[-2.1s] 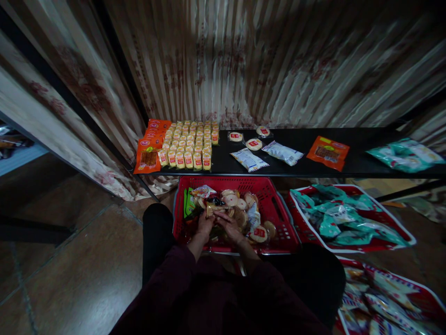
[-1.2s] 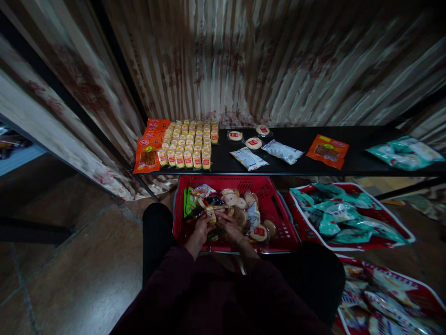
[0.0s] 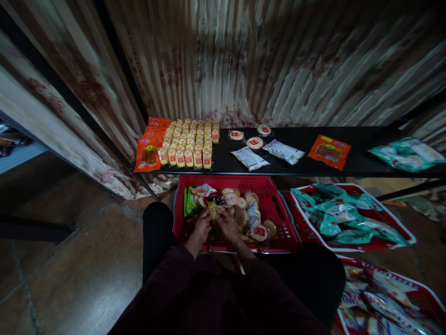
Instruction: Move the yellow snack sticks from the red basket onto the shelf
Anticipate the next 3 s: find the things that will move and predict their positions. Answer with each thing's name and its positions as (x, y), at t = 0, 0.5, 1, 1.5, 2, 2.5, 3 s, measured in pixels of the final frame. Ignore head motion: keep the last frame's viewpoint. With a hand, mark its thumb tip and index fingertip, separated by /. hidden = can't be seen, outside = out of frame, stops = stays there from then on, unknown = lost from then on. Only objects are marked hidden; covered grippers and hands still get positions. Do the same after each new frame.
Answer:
yellow snack pack with red label: (213, 211) (215, 211) (216, 211) (221, 205) (224, 185) (226, 168) (226, 157)
left hand: (214, 216)/(212, 209) (216, 219)/(212, 209) (217, 218)/(213, 210) (218, 215)/(219, 206) (222, 195)/(222, 186) (221, 179)/(224, 170) (223, 169)/(224, 159)
right hand: (218, 216)/(217, 213) (217, 216)/(216, 212) (220, 215)/(218, 210) (224, 211)/(222, 206) (227, 192)/(227, 187) (229, 174)/(228, 170) (228, 162)/(227, 159)

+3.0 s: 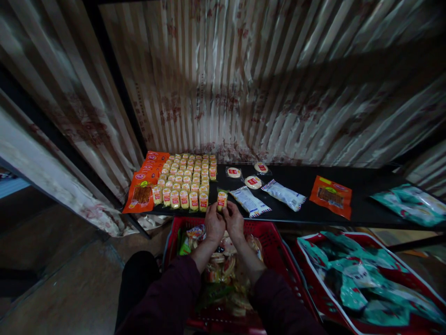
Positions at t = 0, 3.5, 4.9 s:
yellow snack pack with red label: (222, 201) (213, 179) (215, 181)
left hand: (219, 216)/(220, 202) (227, 185)/(223, 181) (217, 190)/(216, 186)
right hand: (224, 207)/(224, 202) (216, 188)/(212, 182) (223, 178)/(218, 177)

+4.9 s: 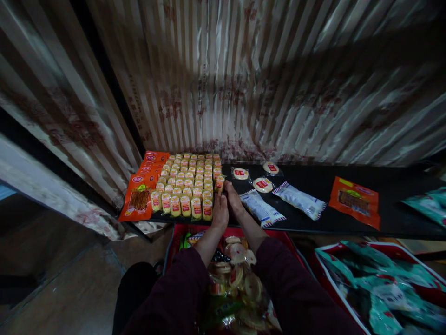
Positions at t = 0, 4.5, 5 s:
left hand: (222, 195)/(221, 190) (215, 287)/(215, 276) (215, 282)/(212, 273)
right hand: (229, 182)/(223, 179) (224, 271)/(220, 269) (220, 280)/(220, 269)

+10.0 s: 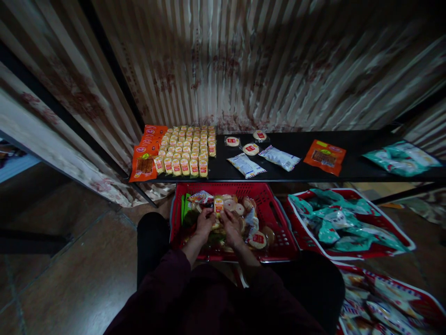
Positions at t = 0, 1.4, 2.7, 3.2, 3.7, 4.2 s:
yellow snack pack with red label: (218, 207) (223, 175) (217, 154) stops
left hand: (217, 215)/(214, 212) (219, 190)/(221, 178) (218, 164)/(217, 160) stops

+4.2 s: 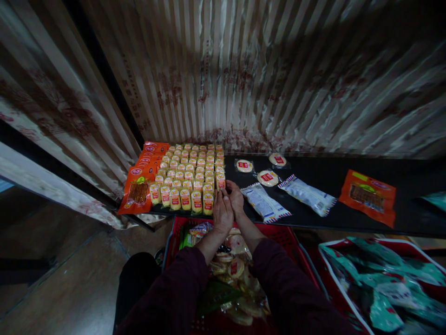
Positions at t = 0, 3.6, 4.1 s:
left hand: (226, 197)/(223, 189) (206, 262)/(208, 260) (210, 260)/(209, 258)
right hand: (223, 188)/(224, 183) (224, 269)/(224, 269) (222, 270)/(219, 262)

